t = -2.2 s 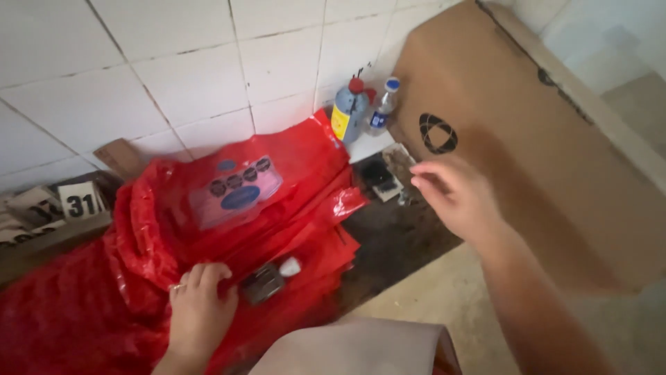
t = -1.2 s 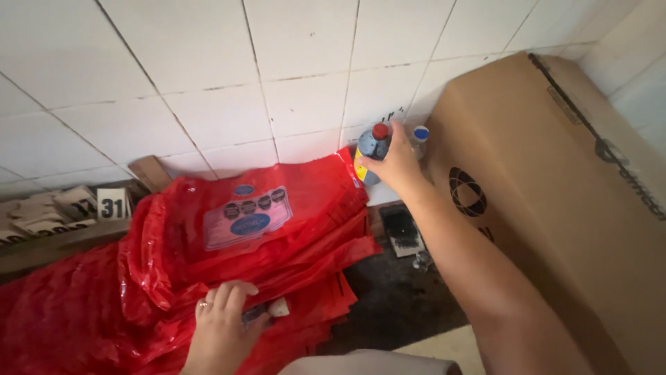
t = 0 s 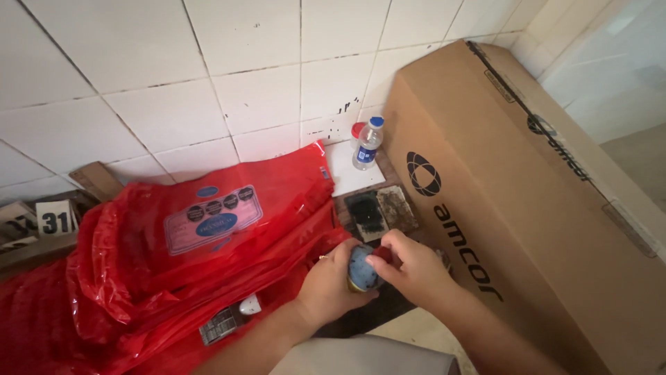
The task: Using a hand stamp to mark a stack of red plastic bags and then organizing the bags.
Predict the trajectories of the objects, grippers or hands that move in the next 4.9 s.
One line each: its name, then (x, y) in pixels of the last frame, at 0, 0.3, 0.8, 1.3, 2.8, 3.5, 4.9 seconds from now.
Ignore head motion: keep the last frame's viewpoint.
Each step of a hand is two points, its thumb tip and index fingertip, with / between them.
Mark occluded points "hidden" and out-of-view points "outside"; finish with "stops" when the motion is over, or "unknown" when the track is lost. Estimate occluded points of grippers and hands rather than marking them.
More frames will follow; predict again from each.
red ink bottle cap: (382, 256) (386, 261) (385, 260) (383, 258) (427, 245) (428, 251) (441, 246)
right hand: (371, 260)/(387, 258) (380, 272)/(381, 262) (377, 271)/(387, 264) (379, 266)/(377, 258) (433, 259)/(418, 233) (435, 259)/(416, 236) (445, 256)/(427, 231)

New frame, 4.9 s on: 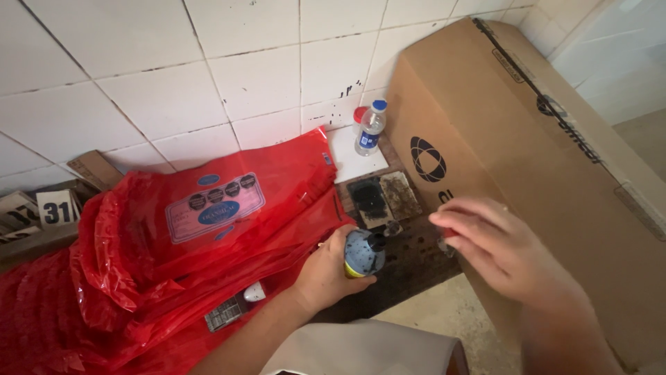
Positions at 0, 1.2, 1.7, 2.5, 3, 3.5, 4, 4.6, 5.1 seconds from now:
red ink bottle cap: (448, 232) (467, 234) (462, 208) (392, 179) (385, 184) (388, 183) (451, 181) (451, 226) (380, 246)
right hand: (453, 242)/(435, 217) (465, 243)/(451, 218) (461, 217)/(452, 193) (396, 182)/(386, 168) (391, 187)/(381, 171) (393, 188)/(383, 172) (444, 191)/(441, 165) (450, 239)/(440, 209) (386, 252)/(369, 239)

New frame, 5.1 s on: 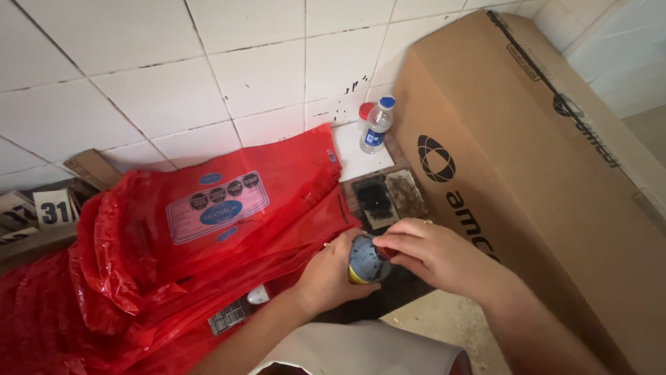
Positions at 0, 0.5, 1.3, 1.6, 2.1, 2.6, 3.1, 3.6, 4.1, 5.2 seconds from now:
blue ink bottle with yellow label: (365, 260) (366, 259) (365, 260) (364, 257) (367, 165) (350, 136) stops
red ink bottle cap: (386, 251) (391, 248) (387, 251) (381, 248) (377, 150) (358, 109) stops
hand stamp with red and white handle: (237, 310) (237, 310) (237, 310) (237, 310) (237, 310) (237, 310) (237, 310) (271, 300) (385, 176) (395, 172)
left hand: (376, 291)/(364, 235) (379, 292)/(365, 235) (377, 294)/(363, 235) (375, 294)/(360, 232) (319, 301)/(315, 271) outside/(184, 370) (186, 344)/(190, 313) (195, 326)/(185, 302) (194, 332)/(186, 299) (196, 325)/(189, 301)
right hand: (393, 258)/(375, 244) (377, 268)/(390, 239) (375, 263)/(400, 255) (366, 291)/(361, 225) (360, 186)/(365, 141) (338, 141)/(352, 97) (266, 315)/(265, 290) (283, 304)/(278, 273) (394, 179)/(397, 154) (402, 172)/(416, 147)

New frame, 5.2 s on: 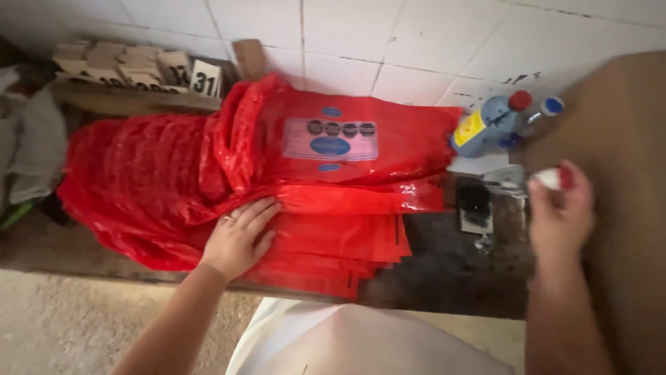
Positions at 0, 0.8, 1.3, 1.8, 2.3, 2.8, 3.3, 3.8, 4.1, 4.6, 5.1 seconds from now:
hand stamp with red and white handle: (526, 181) (280, 213) (283, 204) (327, 240) (266, 229) (308, 221) (267, 240) (304, 218) (272, 246) (276, 217) (259, 233)
stack of red plastic bags: (260, 187) (260, 187) (243, 180) (246, 177) (240, 177) stops
left hand: (276, 229)/(281, 206) (257, 229)/(271, 191) (253, 237)/(263, 217) (260, 233)/(260, 225) (255, 212)/(256, 208) (250, 238)/(251, 227) (251, 218)/(254, 215) (249, 238)/(251, 227) (251, 222)/(254, 218) (245, 241)/(249, 229) (244, 222)/(247, 215)
right hand: (528, 185)/(563, 166) (282, 220)/(289, 189) (296, 210)/(310, 180) (336, 247)/(365, 224) (267, 236)/(280, 210) (321, 231)/(349, 203) (268, 248)/(281, 220) (316, 227)/(341, 200) (279, 248)/(296, 219) (283, 222)/(298, 193) (260, 240)/(268, 213)

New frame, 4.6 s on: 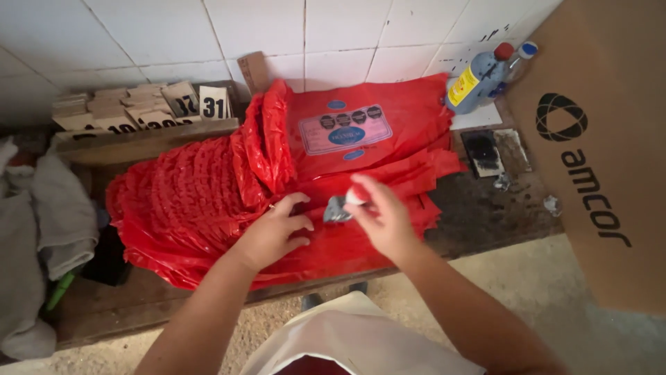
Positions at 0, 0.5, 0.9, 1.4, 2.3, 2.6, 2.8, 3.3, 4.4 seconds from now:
hand stamp with red and white handle: (344, 205) (335, 223) (356, 196) (329, 223) (321, 221) (373, 181) (480, 141) (504, 129) (405, 190)
left hand: (310, 240)/(310, 228) (303, 223)/(304, 216) (302, 238)/(301, 228) (298, 225)/(297, 216) (294, 229)/(296, 215) (288, 230)/(296, 234) (286, 230)/(295, 234) (283, 232)/(297, 231) (296, 236)/(292, 229)
right hand: (349, 208)/(357, 178) (334, 231)/(338, 203) (362, 195)/(372, 164) (329, 231)/(332, 203) (321, 226)/(321, 202) (382, 180)/(395, 150) (484, 145)/(509, 119) (508, 129)/(525, 105) (416, 189)/(429, 155)

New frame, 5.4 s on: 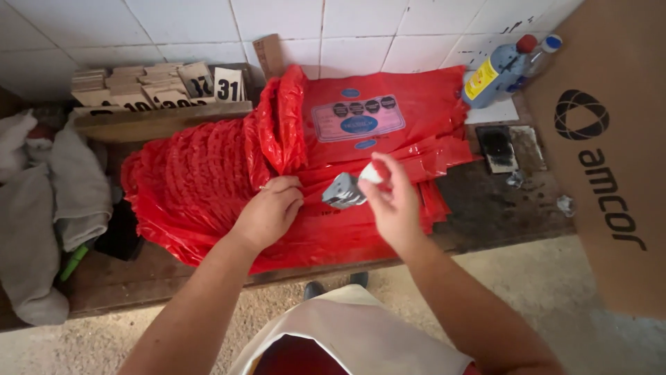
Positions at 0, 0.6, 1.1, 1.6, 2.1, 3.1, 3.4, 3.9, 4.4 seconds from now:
hand stamp with red and white handle: (353, 186) (347, 178) (386, 192) (333, 208) (367, 174) (365, 196) (326, 209) (375, 187) (333, 200)
left hand: (301, 203)/(301, 199) (312, 234)/(318, 222) (303, 224)/(303, 220) (297, 205)/(299, 199) (302, 224)/(302, 215) (301, 214)/(300, 210) (301, 215)/(301, 205) (302, 218)/(303, 214) (293, 205)/(298, 201)
right hand: (360, 185)/(371, 158) (362, 161)/(357, 148) (398, 187)/(409, 157) (333, 215)/(338, 186) (374, 176)/(386, 145) (373, 191)/(383, 159) (326, 216)/(328, 190) (384, 183)/(396, 152) (334, 207)/(339, 180)

